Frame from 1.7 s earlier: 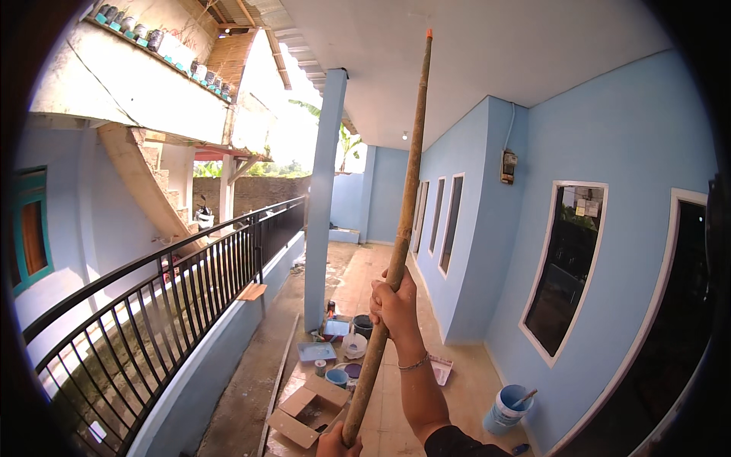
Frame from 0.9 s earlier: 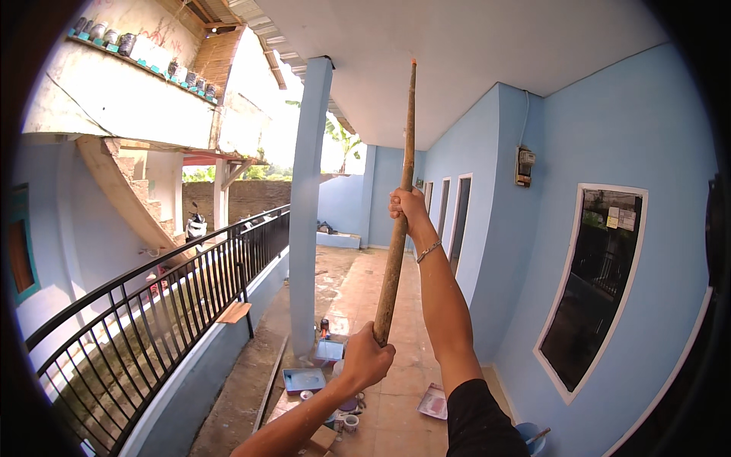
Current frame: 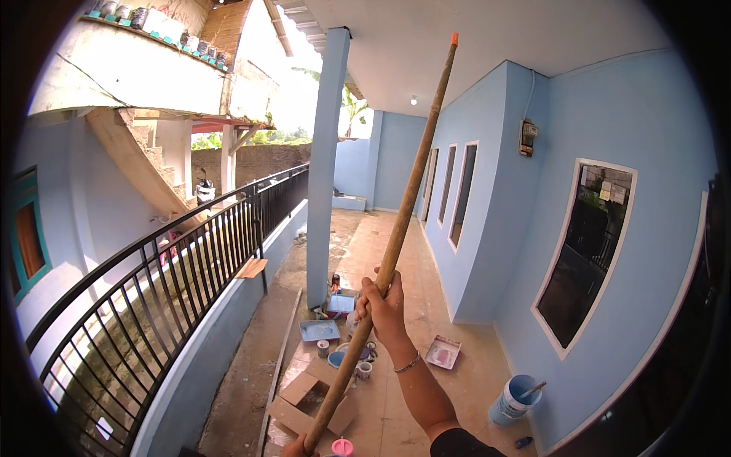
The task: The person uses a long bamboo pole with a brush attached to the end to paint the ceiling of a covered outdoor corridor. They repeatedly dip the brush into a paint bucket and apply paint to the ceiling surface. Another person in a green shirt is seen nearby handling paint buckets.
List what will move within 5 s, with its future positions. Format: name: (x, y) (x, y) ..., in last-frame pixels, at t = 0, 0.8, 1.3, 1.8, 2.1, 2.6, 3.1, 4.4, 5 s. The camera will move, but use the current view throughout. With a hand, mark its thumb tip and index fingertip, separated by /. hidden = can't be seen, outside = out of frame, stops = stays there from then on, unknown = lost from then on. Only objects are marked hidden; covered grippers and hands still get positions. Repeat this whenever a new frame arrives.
bamboo pole with paint roller: (400, 228) (407, 437) (425, 421) (428, 417) (429, 414) (426, 425) (429, 430) (424, 359) (256, 272)
right hand: (365, 282)/(374, 276) (386, 452)/(389, 453) (413, 432)/(416, 436) (423, 409)/(426, 413) (425, 407)/(428, 411) (423, 415)/(426, 419) (428, 420)/(430, 422) (394, 396)/(399, 396) (210, 362)/(218, 364)

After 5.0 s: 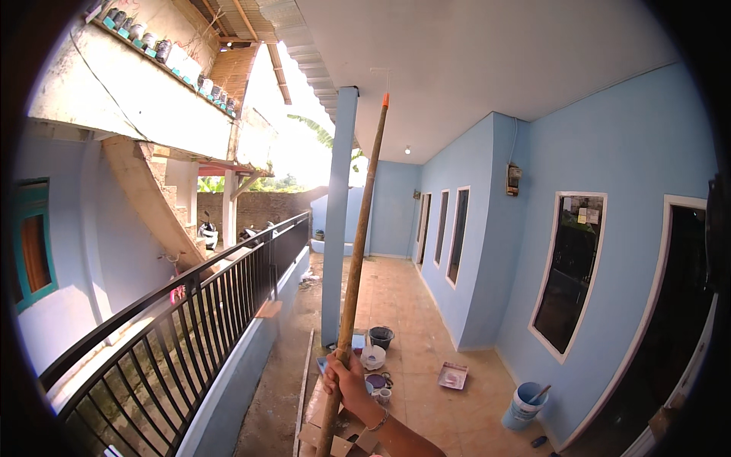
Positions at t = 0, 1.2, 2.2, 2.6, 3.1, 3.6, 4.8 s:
bamboo pole with paint roller: (352, 291) (305, 221) (343, 182) (333, 204) (297, 245) (282, 263) (295, 265)
left hand: outside (278, 407)/(271, 404) (323, 292)/(318, 288) (311, 334)/(306, 332) (261, 410)/(257, 411) (237, 440)/(235, 436) (240, 449)/(241, 443)
right hand: (329, 356)/(332, 358) (288, 241)/(295, 241) (338, 188)/(341, 190) (323, 221)/(327, 220) (265, 277)/(271, 273) (227, 310)/(233, 307) (226, 333)/(232, 331)

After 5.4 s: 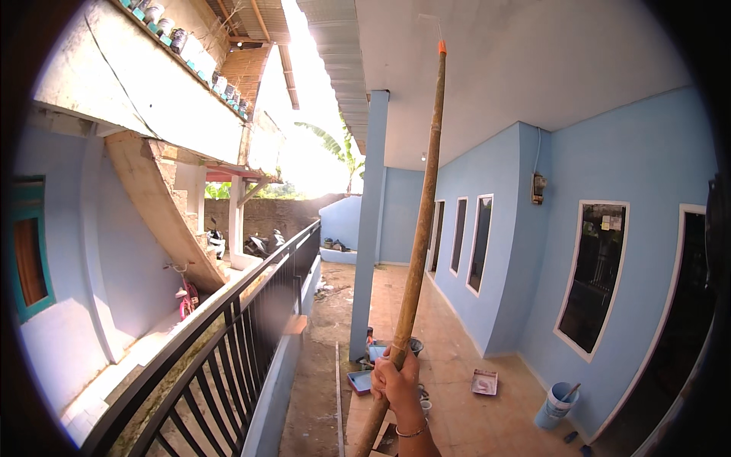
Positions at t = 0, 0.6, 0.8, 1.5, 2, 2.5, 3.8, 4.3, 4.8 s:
bamboo pole with paint roller: (411, 291) (440, 292) (443, 273) (438, 235) (430, 218) (430, 207) (416, 254) (418, 198) (410, 208)
left hand: outside outside outside (430, 378)/(421, 378) (432, 297)/(423, 295) (429, 295)/(418, 291) outside (406, 340)/(396, 335) (394, 351)/(384, 348)
right hand: (378, 359)/(386, 355) (403, 364)/(412, 359) (418, 326)/(425, 322) (428, 250)/(432, 248) (423, 198)/(426, 200) (422, 187)/(426, 188) (396, 268)/(404, 267) (403, 206)/(408, 208) (396, 220)/(401, 220)

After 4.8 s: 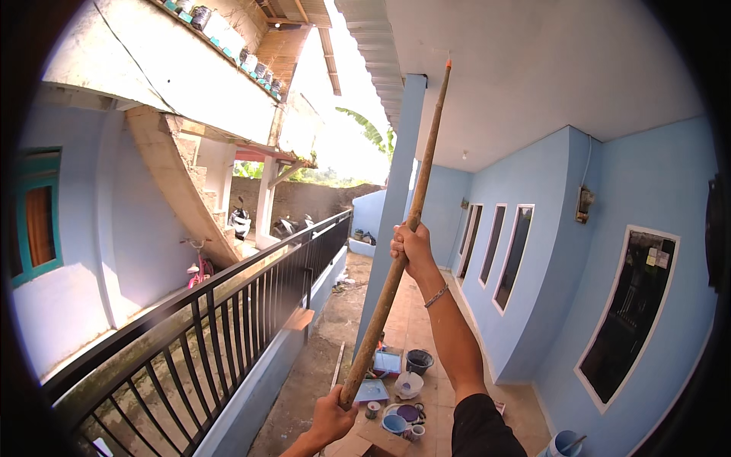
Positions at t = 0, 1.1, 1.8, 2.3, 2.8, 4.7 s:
bamboo pole with paint roller: (416, 211) outside outside outside outside outside
right hand: (395, 226)/(403, 227) outside outside outside outside outside

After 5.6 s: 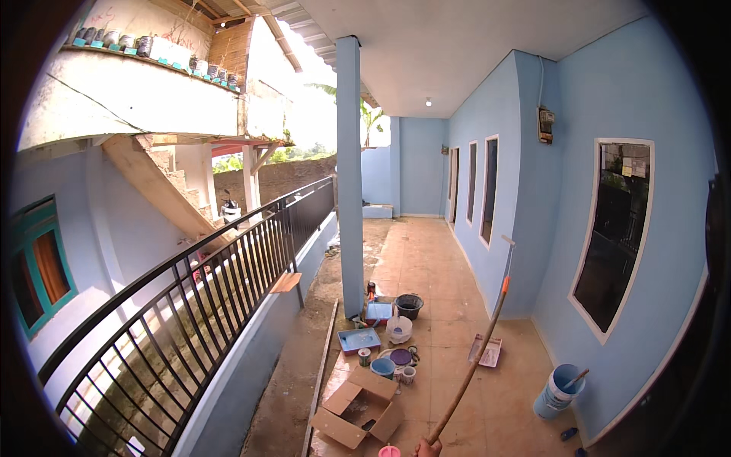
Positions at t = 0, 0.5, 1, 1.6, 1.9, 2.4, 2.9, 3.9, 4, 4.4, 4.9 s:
bamboo pole with paint roller: (468, 377) (239, 325) (120, 278) (96, 255) (130, 215) (210, 165) (165, 212) (109, 217) (128, 207) (231, 145) (237, 159)
left hand: outside outside outside outside outside (199, 394)/(196, 396) (174, 436)/(173, 437) (144, 448)/(144, 449) (153, 439)/(152, 438) (213, 356)/(212, 352) (219, 354)/(215, 352)
right hand: (419, 432)/(422, 432) (188, 413)/(199, 426) (74, 340)/(85, 364) (63, 295)/(74, 319) (113, 234)/(124, 253) (194, 178)/(205, 197) (119, 254)/(134, 275) (91, 239)/(101, 262) (117, 220)/(126, 242) (232, 157)/(241, 162) (231, 173)/(238, 179)

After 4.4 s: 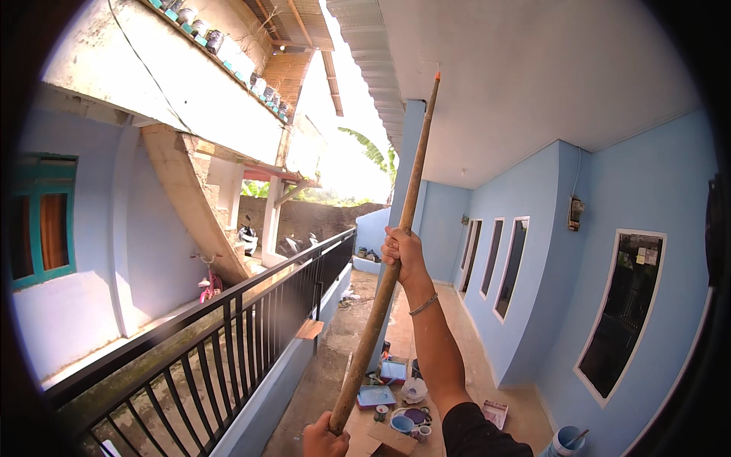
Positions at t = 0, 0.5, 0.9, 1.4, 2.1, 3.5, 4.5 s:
bamboo pole with paint roller: (407, 219) (394, 230) (370, 316) (411, 432) (414, 445) (408, 262) (411, 245)
left hand: (340, 429)/(339, 424) (331, 423)/(327, 422) outside outside outside (431, 276)/(411, 246) (422, 263)/(411, 240)
right hand: (388, 227)/(398, 235) (376, 240)/(384, 249) (321, 379)/(316, 376) outside unknown

